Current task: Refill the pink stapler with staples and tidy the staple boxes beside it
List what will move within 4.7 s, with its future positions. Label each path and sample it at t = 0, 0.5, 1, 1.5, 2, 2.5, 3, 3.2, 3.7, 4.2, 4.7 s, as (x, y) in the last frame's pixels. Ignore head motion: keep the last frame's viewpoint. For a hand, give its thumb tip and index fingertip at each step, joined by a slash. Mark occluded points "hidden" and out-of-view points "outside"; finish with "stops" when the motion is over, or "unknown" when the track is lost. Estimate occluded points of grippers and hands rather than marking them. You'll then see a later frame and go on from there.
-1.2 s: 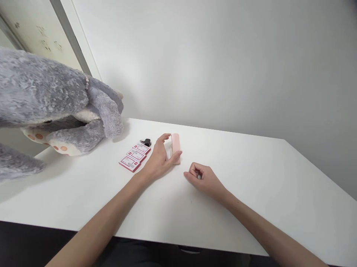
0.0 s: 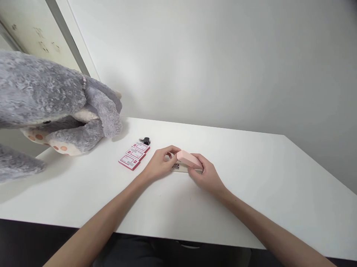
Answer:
red and white staple box: (141, 148) (141, 148) (141, 148) (141, 148) (141, 148) (141, 148) (141, 148) (141, 148) (144, 146) (147, 145) (149, 143)
left hand: (181, 154)/(184, 156) (183, 165)/(184, 164) (185, 166)/(181, 167) (187, 166)/(184, 167) (189, 172)/(186, 169) (189, 170)/(185, 165) (177, 156)/(174, 156) (177, 154)/(174, 157) (153, 141)/(150, 138) (150, 146)/(143, 138) (157, 141)/(147, 132)
right hand: (191, 168)/(186, 159) (187, 165)/(188, 160) (187, 167)/(188, 161) (190, 165)/(190, 158) (192, 163)/(193, 160) (201, 156)/(206, 162) (208, 151)/(209, 148) (207, 151)/(210, 148) (208, 152)/(210, 150) (207, 155)/(206, 152) (207, 156)/(205, 153)

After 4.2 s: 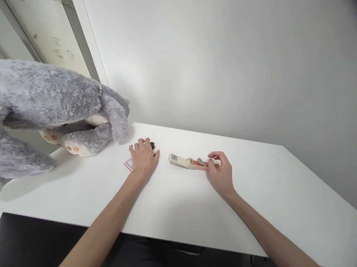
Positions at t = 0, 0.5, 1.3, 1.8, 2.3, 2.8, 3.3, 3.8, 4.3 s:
pink stapler: (194, 163) (194, 163) (202, 161) stops
red and white staple box: (153, 149) (156, 147) (188, 173) (193, 176) (195, 167) (190, 160) (190, 160) (191, 163) (175, 145)
left hand: (156, 150)/(149, 142) (163, 146)/(154, 136) (200, 191)/(196, 164) (190, 162)/(190, 157) (192, 164)/(198, 152) (189, 159)/(190, 152) (190, 159)/(189, 155) (193, 162)/(194, 154) (170, 138)/(175, 140)
right hand: (210, 161)/(209, 158) (210, 161)/(208, 159) (192, 174)/(187, 181) (194, 182)/(187, 184) (202, 163)/(189, 173) (197, 169)/(188, 173) (197, 168)/(187, 169) (194, 171)/(189, 176) (195, 176)/(185, 170)

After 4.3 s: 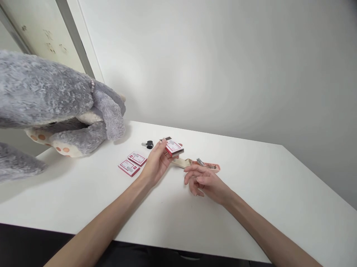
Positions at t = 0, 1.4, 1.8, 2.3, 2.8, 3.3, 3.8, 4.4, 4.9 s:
red and white staple box: (173, 146) (194, 170) (193, 169) (193, 170) (191, 170) (193, 171) (176, 153) (152, 157) (150, 157)
left hand: (168, 138)/(173, 140) (192, 167)/(195, 159) (187, 160)/(191, 154) (186, 157)/(187, 154) (186, 155)/(189, 155) (189, 163)/(198, 152) (171, 144)/(174, 141) (147, 143)/(148, 141) (147, 164)/(134, 149)
right hand: (194, 179)/(184, 172) (195, 168)/(187, 176) (195, 168)/(187, 176) (195, 168)/(188, 176) (195, 168)/(187, 173) (193, 168)/(190, 173) (192, 170)/(187, 168) (189, 178)/(186, 176) (187, 183)/(185, 181)

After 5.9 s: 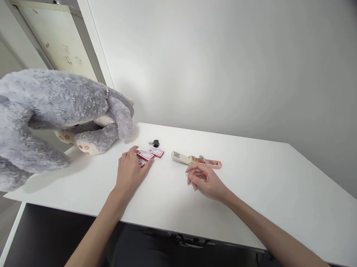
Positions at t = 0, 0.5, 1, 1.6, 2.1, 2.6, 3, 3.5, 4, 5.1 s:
red and white staple box: (141, 163) (139, 156) (178, 181) (182, 178) (182, 173) (178, 168) (179, 168) (178, 167) (181, 170) (173, 161)
left hand: (152, 159)/(139, 148) (149, 153)/(136, 142) (190, 199)/(189, 172) (185, 186)/(182, 165) (183, 177)/(178, 164) (179, 170)/(171, 161) (179, 169)/(176, 163) (179, 169)/(175, 162) (181, 176)/(178, 169) (173, 165)/(168, 154)
right hand: (188, 175)/(186, 175) (188, 177)/(186, 175) (184, 182)/(179, 180) (184, 179)/(179, 181) (186, 173)/(181, 174) (187, 173)/(181, 169) (188, 172)/(181, 169) (188, 172)/(187, 175) (187, 176)/(185, 178) (193, 166)/(186, 177)

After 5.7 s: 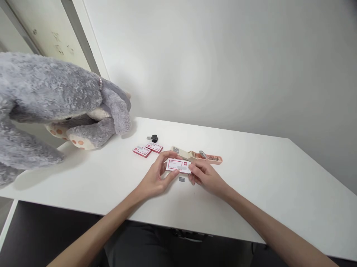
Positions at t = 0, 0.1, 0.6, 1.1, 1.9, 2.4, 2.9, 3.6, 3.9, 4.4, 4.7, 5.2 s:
pink stapler: (197, 156) (197, 156) (197, 156) (197, 156) (197, 156) (194, 157) (194, 157) (193, 157) (193, 158) (193, 156) (193, 150) (197, 153)
red and white staple box: (178, 166) (179, 168) (169, 165) (139, 163) stops
small strip of metal staples: (182, 179) (182, 179) (182, 179) (182, 180) (187, 167) (199, 151) (200, 154) hidden hidden hidden hidden hidden
left hand: (180, 170)/(178, 157) (181, 172)/(180, 159) (170, 170)/(171, 159) (138, 167)/(140, 156) (187, 161)/(188, 153) (183, 160)/(185, 156) (180, 158)/(183, 155) (180, 158)/(183, 155) (181, 160)/(184, 156) (179, 158)/(182, 154) (177, 154)/(177, 147) (182, 161)/(179, 147)
right hand: (188, 165)/(191, 178) (187, 167)/(193, 179) (190, 165)/(192, 180) (185, 176)/(186, 180) (189, 163)/(185, 170) (201, 152)/(199, 150) (203, 154)/(201, 154) (203, 154)/(202, 154) (200, 157)/(200, 156) (200, 156)/(205, 144) (211, 147)/(208, 143) (210, 148)/(211, 147)

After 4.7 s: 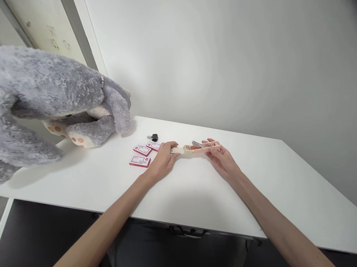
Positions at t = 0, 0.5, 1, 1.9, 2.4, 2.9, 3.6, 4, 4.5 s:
pink stapler: (194, 149) (198, 152) (196, 158) (190, 161) (191, 161) (192, 161) (199, 157) (201, 159) (200, 162)
red and white staple box: (153, 145) (153, 145) (153, 145) (153, 145) (153, 145) (153, 145) (156, 147) (158, 148) (187, 171)
red and white staple box: (142, 150) (142, 150) (142, 150) (142, 150) (142, 150) (142, 150) (142, 150) (143, 150) (179, 160)
left hand: (178, 153)/(177, 146) (183, 160)/(180, 146) (185, 165)/(184, 150) (190, 172)/(187, 156) (190, 172)/(185, 156) (188, 170)/(184, 154) (170, 151)/(166, 143) (165, 158)/(159, 147) (182, 180)/(190, 169)
right hand: (212, 146)/(208, 142) (210, 147)/(211, 146) (202, 154)/(203, 147) (194, 162)/(194, 155) (193, 163)/(194, 155) (193, 162)/(193, 156) (196, 157)/(198, 143) (196, 157)/(198, 143) (195, 158)/(197, 146)

